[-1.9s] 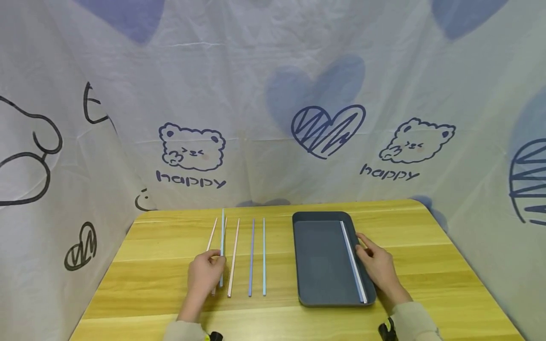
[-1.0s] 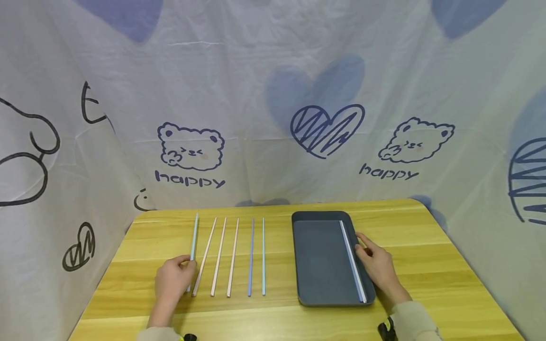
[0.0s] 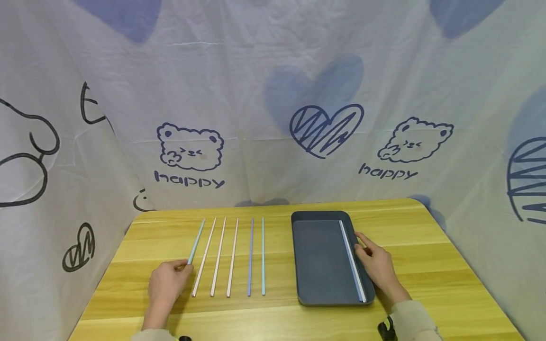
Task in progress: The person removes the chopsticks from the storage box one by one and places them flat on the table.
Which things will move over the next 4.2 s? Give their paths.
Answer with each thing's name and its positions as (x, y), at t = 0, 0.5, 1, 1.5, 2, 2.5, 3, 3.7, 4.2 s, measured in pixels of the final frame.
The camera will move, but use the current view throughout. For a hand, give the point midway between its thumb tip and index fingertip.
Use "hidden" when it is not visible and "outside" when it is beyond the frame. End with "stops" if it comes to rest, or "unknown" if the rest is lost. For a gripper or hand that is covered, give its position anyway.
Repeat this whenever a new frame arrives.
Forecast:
left hand: (193, 259) (192, 260) (192, 261) (190, 259) (205, 246) (233, 242) (262, 241) (294, 241) (312, 246)

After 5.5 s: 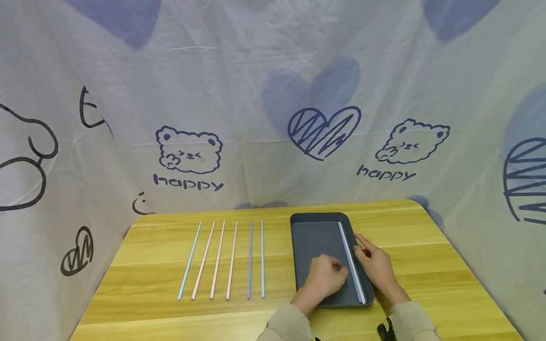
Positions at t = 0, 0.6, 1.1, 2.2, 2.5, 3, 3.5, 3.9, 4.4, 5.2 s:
purple-blue chopstick: (349, 262) (349, 262) (349, 262) (349, 263) (347, 263) (343, 262) (343, 261) (341, 256) (336, 247) (316, 237)
left hand: (339, 263) (345, 268) (348, 275) (346, 274) (346, 275) (343, 273) (343, 277) (341, 269) (332, 261) (311, 249)

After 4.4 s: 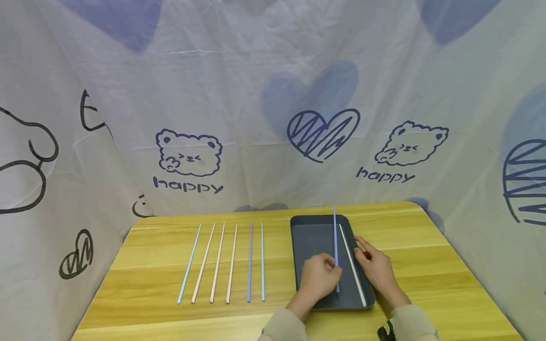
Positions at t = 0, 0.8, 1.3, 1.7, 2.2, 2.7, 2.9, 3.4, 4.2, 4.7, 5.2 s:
purple-blue chopstick: (336, 249) (316, 239) (296, 237) (285, 238) (267, 240) (246, 244) (233, 246) (219, 248) (186, 258) (172, 260) (170, 264)
left hand: (332, 263) (311, 251) (294, 249) (283, 250) (266, 251) (247, 255) (236, 255) (220, 257) (188, 266) (172, 270) (170, 273)

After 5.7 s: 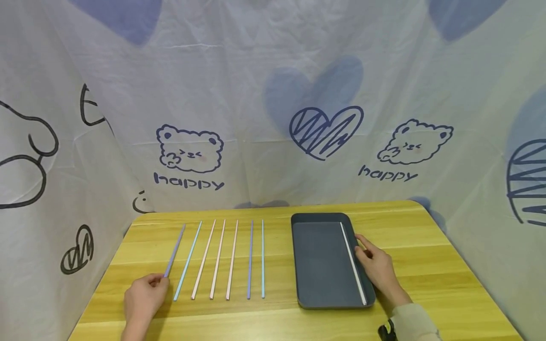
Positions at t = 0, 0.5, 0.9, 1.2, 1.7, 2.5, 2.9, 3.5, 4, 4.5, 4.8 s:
left hand: (169, 271) (170, 273) (170, 275) (169, 274) (181, 259) (223, 250) (241, 245) (263, 245) (282, 247) (302, 251) (310, 254)

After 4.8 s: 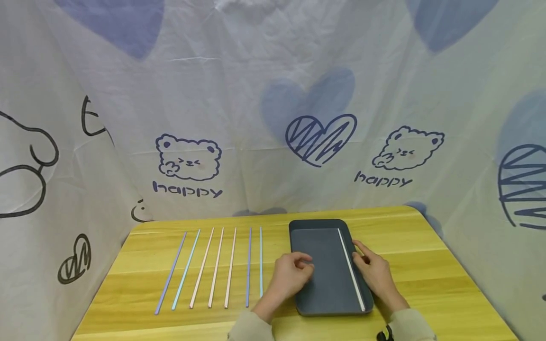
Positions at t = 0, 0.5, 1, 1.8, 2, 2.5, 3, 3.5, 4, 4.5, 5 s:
left hand: (308, 259) (320, 264) (332, 269) (343, 277) (346, 279) (351, 279) (350, 278) (349, 277) (349, 277) (349, 276) (353, 281)

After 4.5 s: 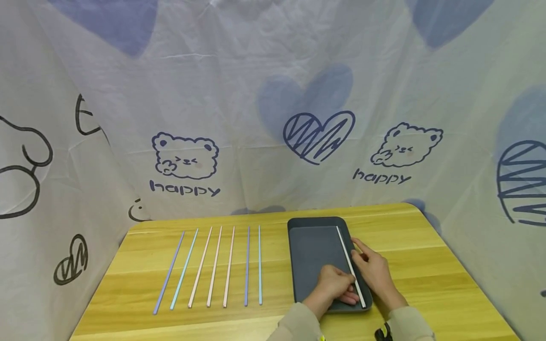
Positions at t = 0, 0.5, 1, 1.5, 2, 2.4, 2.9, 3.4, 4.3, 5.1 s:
white chopstick: (351, 266) (351, 266) (351, 265) (346, 263) (340, 260) (337, 257) (326, 254) (311, 250) (279, 244) (234, 244)
left hand: (348, 274) (352, 279) (352, 277) (346, 274) (341, 273) (337, 265) (327, 263) (312, 259) (280, 253) (238, 252)

